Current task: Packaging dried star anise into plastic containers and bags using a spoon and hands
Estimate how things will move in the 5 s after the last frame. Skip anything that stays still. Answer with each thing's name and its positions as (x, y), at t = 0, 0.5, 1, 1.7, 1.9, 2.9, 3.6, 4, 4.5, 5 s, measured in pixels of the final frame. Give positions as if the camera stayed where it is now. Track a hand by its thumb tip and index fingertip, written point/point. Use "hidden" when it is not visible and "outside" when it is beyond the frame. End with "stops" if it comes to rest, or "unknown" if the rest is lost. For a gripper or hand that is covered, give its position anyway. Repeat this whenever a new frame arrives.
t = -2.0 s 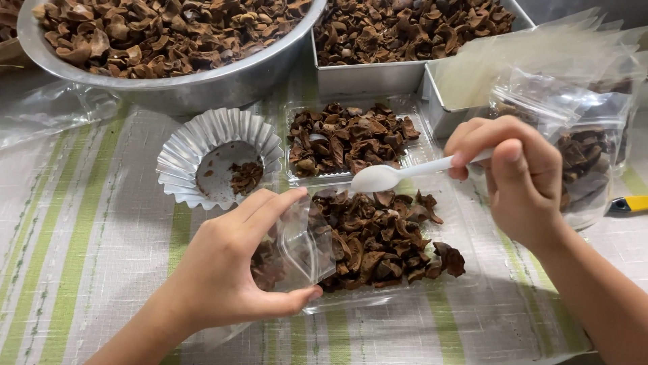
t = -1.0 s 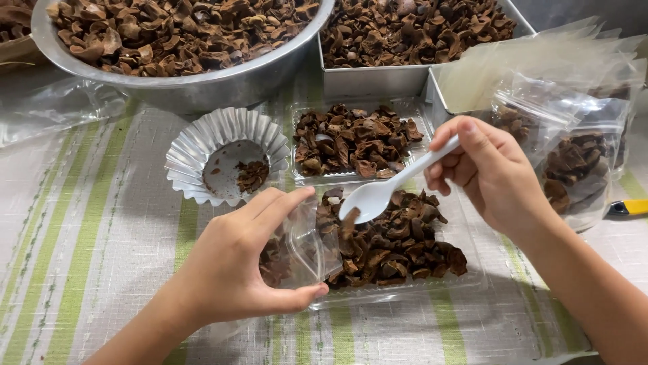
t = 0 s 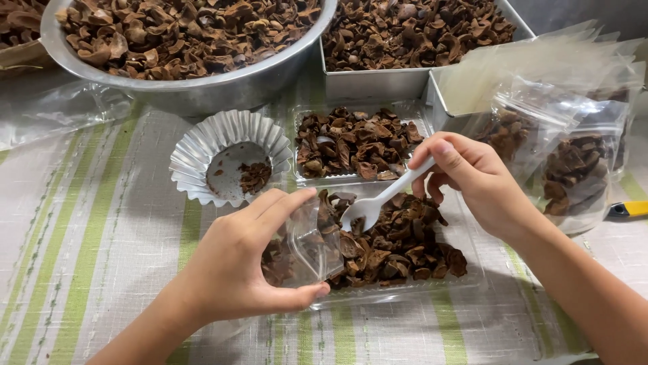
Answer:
white plastic spoon: (390, 193) (371, 206) (396, 185) (397, 181) (402, 180) (479, 188) (499, 199) (468, 211) (482, 204) (453, 184)
clear zip bag with star anise: (300, 249) (299, 251) (300, 249) (300, 249) (299, 249) (292, 249) (282, 244) stops
left hand: (325, 291)/(314, 191) (325, 293)/(314, 194) (325, 291)/(314, 193) (325, 291)/(314, 194) (325, 292)/(315, 194) (315, 293)/(301, 200) (309, 294)/(279, 182) (311, 291)/(281, 182) stops
right hand: (437, 144)/(414, 168) (446, 175)/(414, 185) (455, 179)/(422, 184) (448, 136)/(425, 160) (460, 129)/(434, 155) (591, 141)/(535, 170) (563, 100)/(525, 146) (462, 131)/(466, 170) (494, 114)/(489, 157) (500, 99)/(477, 143)

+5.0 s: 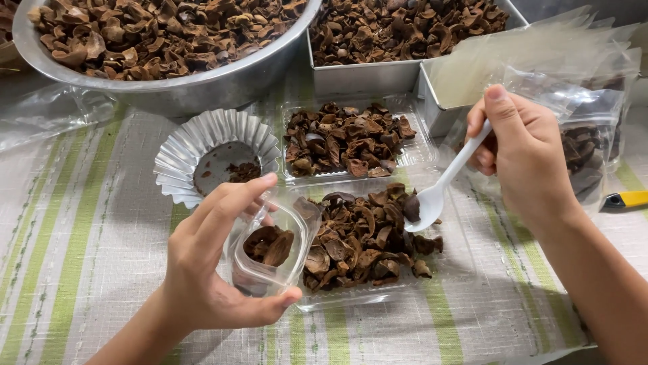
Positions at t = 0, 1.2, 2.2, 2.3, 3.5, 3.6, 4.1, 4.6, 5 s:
white plastic spoon: (446, 179) (442, 178) (402, 197) (462, 173) (414, 192) (430, 180) (416, 171) (353, 222) (336, 255)
clear zip bag with star anise: (271, 246) (295, 255) (295, 252) (296, 251) (294, 252) (295, 252) (295, 252) (293, 254) (288, 253)
left hand: (300, 294)/(270, 185) (319, 303)/(306, 195) (320, 300)/(306, 194) (320, 300)/(308, 195) (320, 299)/(306, 194) (320, 300)/(306, 196) (320, 298)/(306, 194) (319, 299)/(305, 195) (317, 294)/(301, 197)
right hand: (492, 90)/(469, 136) (535, 109)/(489, 146) (498, 140)/(457, 167) (560, 107)/(509, 143) (502, 136)/(462, 160) (516, 122)/(473, 151) (481, 102)/(452, 137) (434, 187)/(403, 197) (406, 267)/(369, 263)

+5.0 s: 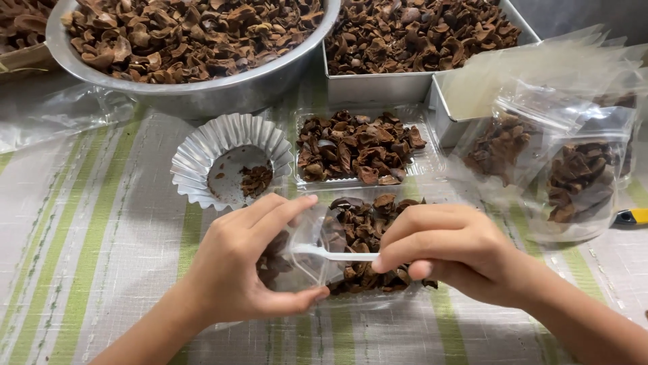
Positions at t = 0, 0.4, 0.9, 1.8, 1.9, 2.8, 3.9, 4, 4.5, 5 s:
white plastic spoon: (346, 257) (430, 190) (413, 184) (432, 200) (424, 205) (432, 186) (453, 193) (461, 187) (414, 206) (379, 208)
clear zip bag with star anise: (299, 253) (291, 241) (305, 253) (305, 253) (305, 251) (304, 253) (302, 254) (299, 253) (294, 245) (305, 257)
left hand: (325, 294)/(313, 200) (311, 249)/(304, 228) (329, 298)/(318, 196) (329, 294)/(319, 194) (329, 294)/(318, 194) (329, 295)/(318, 195) (327, 295)/(316, 195) (325, 296)/(312, 196) (318, 283)/(301, 193) (331, 299)/(318, 196)
right hand: (415, 270)/(378, 266) (531, 181)/(472, 191) (484, 139)/(448, 168) (478, 124)/(455, 166) (462, 129)/(443, 170) (506, 131)/(466, 163) (557, 153)/(493, 175) (561, 168)/(494, 180) (464, 137)/(437, 172) (474, 173)/(436, 184)

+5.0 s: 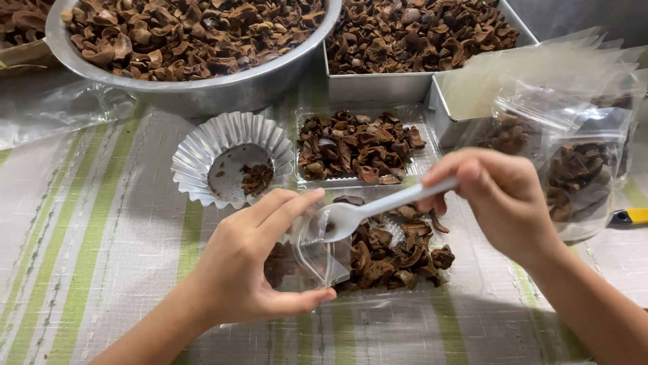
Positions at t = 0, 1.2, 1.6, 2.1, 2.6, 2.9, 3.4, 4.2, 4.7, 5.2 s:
white plastic spoon: (381, 205) (414, 197) (427, 194) (366, 224) (432, 226) (439, 191) (442, 205) (431, 202) (410, 217) (444, 186)
clear zip bag with star anise: (308, 252) (305, 247) (306, 247) (305, 251) (283, 241) (280, 242) (247, 237) (278, 246) (293, 243) (308, 248)
left hand: (333, 295)/(320, 192) (330, 290)/(318, 190) (331, 290)/(319, 191) (332, 291)/(319, 191) (305, 249)/(301, 221) (302, 278)/(281, 189) (267, 256)/(258, 196) (303, 298)/(294, 194) (313, 292)/(310, 194) (326, 297)/(312, 194)
right hand: (474, 170)/(437, 180) (468, 138)/(448, 167) (487, 119)/(458, 153) (436, 216)/(415, 204) (466, 164)/(458, 176) (488, 138)/(477, 152) (487, 139)/(473, 155) (464, 132)/(453, 157) (440, 153)/(428, 180) (502, 118)/(480, 142)

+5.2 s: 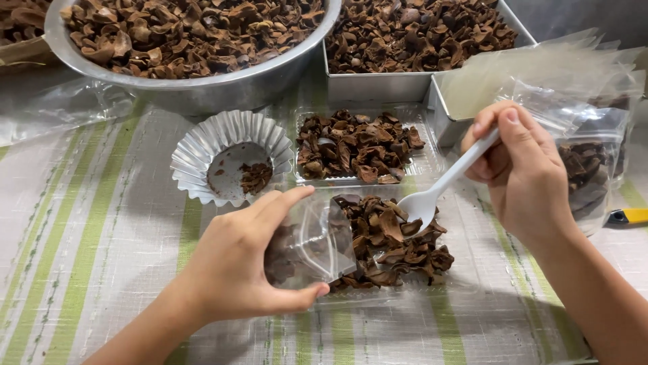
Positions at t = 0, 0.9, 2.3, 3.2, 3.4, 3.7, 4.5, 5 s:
white plastic spoon: (441, 185) (401, 202) (421, 182) (428, 178) (378, 204) (457, 204) (429, 200) (393, 212)
clear zip bag with star anise: (307, 246) (307, 246) (256, 222) (302, 245) stops
left hand: (324, 294)/(311, 192) (327, 291)/(314, 191) (282, 253)/(296, 201) (320, 287)/(312, 214) (323, 286)/(312, 204) (322, 285)/(312, 209) (322, 290)/(315, 212) (325, 290)/(316, 213)
right hand: (500, 117)/(477, 141) (493, 157)/(462, 170) (493, 156)/(459, 173) (494, 112)/(473, 140) (479, 163)/(447, 174) (519, 127)/(487, 161) (478, 115)/(456, 150) (434, 150)/(421, 180)

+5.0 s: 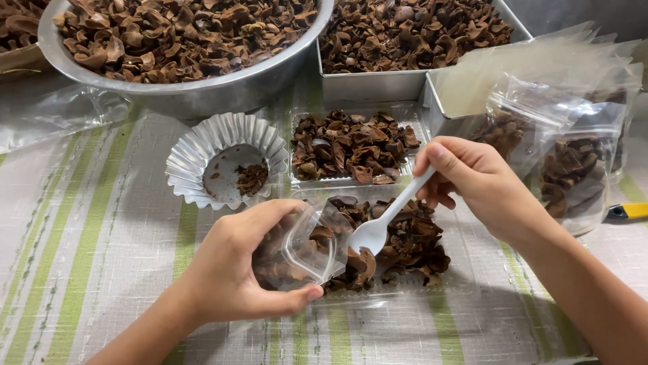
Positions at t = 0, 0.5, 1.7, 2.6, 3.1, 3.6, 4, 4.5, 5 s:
white plastic spoon: (390, 213) (407, 221) (413, 190) (395, 186) (391, 203) (399, 223) (470, 191) (458, 178) (413, 192)
clear zip bag with star anise: (302, 248) (301, 249) (300, 248) (303, 250) (303, 250) (304, 248) (295, 243) (286, 236) (299, 241)
left hand: (320, 293)/(311, 216) (319, 293)/(310, 215) (321, 291)/(313, 212) (324, 294)/(314, 210) (324, 296)/(316, 214) (325, 293)/(313, 217) (311, 266)/(308, 232) (300, 262)/(296, 205) (319, 285)/(307, 202)
right hand: (430, 150)/(417, 180) (440, 152)/(428, 184) (504, 141)/(467, 160) (493, 150)/(451, 168) (503, 194)/(465, 199) (519, 192)/(469, 203) (613, 145)/(544, 151) (528, 133)/(487, 147) (460, 134)/(437, 157)

